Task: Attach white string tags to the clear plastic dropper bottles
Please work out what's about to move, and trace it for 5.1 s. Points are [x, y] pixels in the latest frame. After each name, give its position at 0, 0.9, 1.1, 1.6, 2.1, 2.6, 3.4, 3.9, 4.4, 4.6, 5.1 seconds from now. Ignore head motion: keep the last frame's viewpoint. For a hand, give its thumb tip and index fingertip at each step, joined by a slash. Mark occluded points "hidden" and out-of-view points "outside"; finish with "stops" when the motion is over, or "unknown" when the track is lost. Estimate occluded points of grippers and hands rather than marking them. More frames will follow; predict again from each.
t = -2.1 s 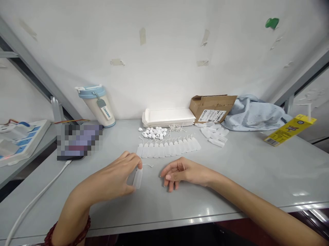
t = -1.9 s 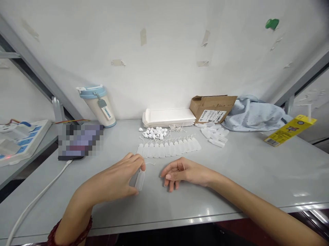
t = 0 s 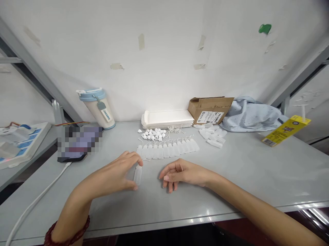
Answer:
white string tag: hidden hidden hidden hidden hidden [178, 124] [159, 129] [152, 139] [154, 143] [154, 143] [151, 140]
left hand: [135, 184]/[141, 169] [149, 146]/[150, 148] [160, 135]/[162, 137] [170, 127]/[171, 129] [166, 125]/[166, 128] [180, 124]/[176, 128] [161, 131]/[160, 134] [152, 138]/[152, 140] [158, 144]/[157, 141] [158, 144]/[158, 143] [153, 140]/[153, 141]
right hand: [164, 179]/[160, 181] [195, 133]/[194, 137] [196, 132]/[196, 137] [210, 123]/[209, 130] [206, 124]/[206, 130] [190, 135]/[185, 132] [196, 130]/[193, 127] [211, 130]/[207, 131] [204, 136]/[201, 134] [203, 136]/[199, 133] [202, 136]/[197, 136]

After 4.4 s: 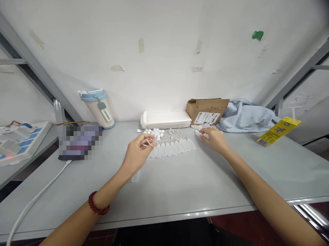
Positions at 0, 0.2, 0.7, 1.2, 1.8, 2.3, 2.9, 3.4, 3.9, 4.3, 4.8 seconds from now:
clear plastic dropper bottle: hidden hidden hidden [186, 139] [174, 154] [174, 156] [174, 157] [175, 160] [176, 157] [176, 160] [150, 174]
white string tag: [152, 142] [152, 142] [149, 139] [155, 139] [164, 146] [166, 149] [167, 150] [166, 149] hidden hidden hidden
left hand: [156, 143]/[155, 140] [156, 143]/[156, 142] [151, 139]/[151, 140] [156, 139]/[157, 140] [170, 154]/[168, 151] [172, 157]/[170, 156] [175, 158]/[174, 155] [172, 156]/[172, 151] [176, 164]/[178, 151] [177, 165]/[177, 154] [149, 184]/[154, 164]
right hand: [201, 136]/[199, 134] [200, 136]/[196, 134] [199, 136]/[194, 137] [189, 138]/[189, 139] [179, 158]/[178, 154] [178, 161]/[175, 154] [176, 161]/[171, 151] [175, 161]/[170, 152] [176, 153]/[173, 151] [175, 154]/[172, 151] [169, 182]/[161, 172]

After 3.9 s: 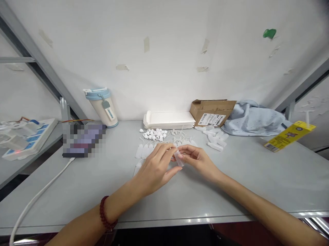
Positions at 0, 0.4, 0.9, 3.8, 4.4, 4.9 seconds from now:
clear plastic dropper bottle: [179, 159] [179, 163] [152, 175] [144, 174] stops
left hand: [179, 166]/[181, 153] [180, 168]/[180, 156] [150, 185]/[156, 165] unknown
right hand: [179, 155]/[176, 152] [178, 156]/[175, 153] [171, 184]/[163, 174] [207, 136]/[204, 135] [214, 145]/[214, 142] [212, 149]/[212, 146]

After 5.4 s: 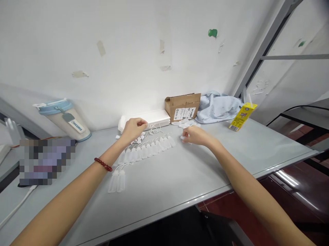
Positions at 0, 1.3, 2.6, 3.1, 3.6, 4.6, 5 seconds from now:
clear plastic dropper bottle: [183, 137] [154, 166] [156, 163] [156, 165] [154, 162] stops
white string tag: [148, 125] [150, 154] [146, 153] [148, 155] [148, 154] hidden hidden
left hand: [147, 125]/[148, 127] [142, 157]/[148, 158] [146, 163]/[156, 160] [147, 165]/[156, 163] [146, 161]/[151, 153] [150, 161]/[149, 161] [153, 165]/[154, 151]
right hand: [184, 141]/[184, 139] [148, 166]/[150, 162] [151, 161]/[152, 155] [151, 162]/[152, 158] [151, 163]/[152, 158] [151, 164]/[149, 160] [152, 156]/[148, 154]

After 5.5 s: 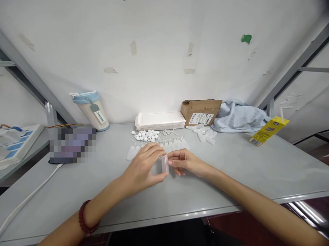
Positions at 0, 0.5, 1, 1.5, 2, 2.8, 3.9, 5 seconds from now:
clear plastic dropper bottle: [165, 164] [142, 177] [141, 176] [140, 176] [141, 176] [141, 176] [141, 176] hidden
clear plastic dropper bottle: hidden hidden hidden hidden hidden [202, 137] [196, 138] [166, 163]
white string tag: hidden hidden hidden hidden hidden [167, 132] [145, 139] [160, 154]
left hand: [164, 171]/[168, 157] [141, 186]/[150, 172] [137, 185]/[146, 170] [135, 185]/[146, 168] [143, 168]/[150, 153] [165, 133]/[167, 134] [145, 141]/[146, 140] [159, 155]/[164, 157]
right hand: [168, 163]/[162, 162] [173, 155]/[171, 156] [175, 153]/[173, 154] [176, 150]/[174, 152] [189, 134]/[188, 138] [206, 129]/[203, 128] [197, 138]/[199, 140] [166, 169]/[163, 163]

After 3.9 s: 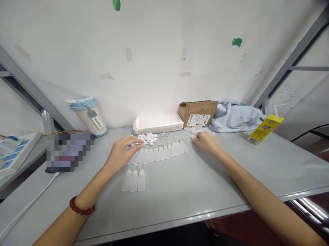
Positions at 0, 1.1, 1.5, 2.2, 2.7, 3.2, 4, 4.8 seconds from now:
clear plastic dropper bottle: [195, 139] [165, 166] [166, 163] [166, 160] [167, 159] [166, 163] [159, 174] [148, 181]
white string tag: [143, 143] [159, 157] [160, 157] [160, 155] hidden hidden hidden hidden
left hand: [143, 145]/[144, 144] [158, 158]/[163, 160] [157, 159]/[164, 161] [158, 163]/[164, 162] [161, 166]/[166, 159] [172, 175]/[168, 157] [159, 180]/[161, 172] [148, 185]/[151, 182]
right hand: [196, 140]/[198, 141] [165, 173]/[163, 166] [167, 170]/[162, 160] [168, 165]/[164, 156] [169, 163]/[166, 154] [166, 165]/[165, 154] [162, 174]/[158, 165] [162, 185]/[153, 178]

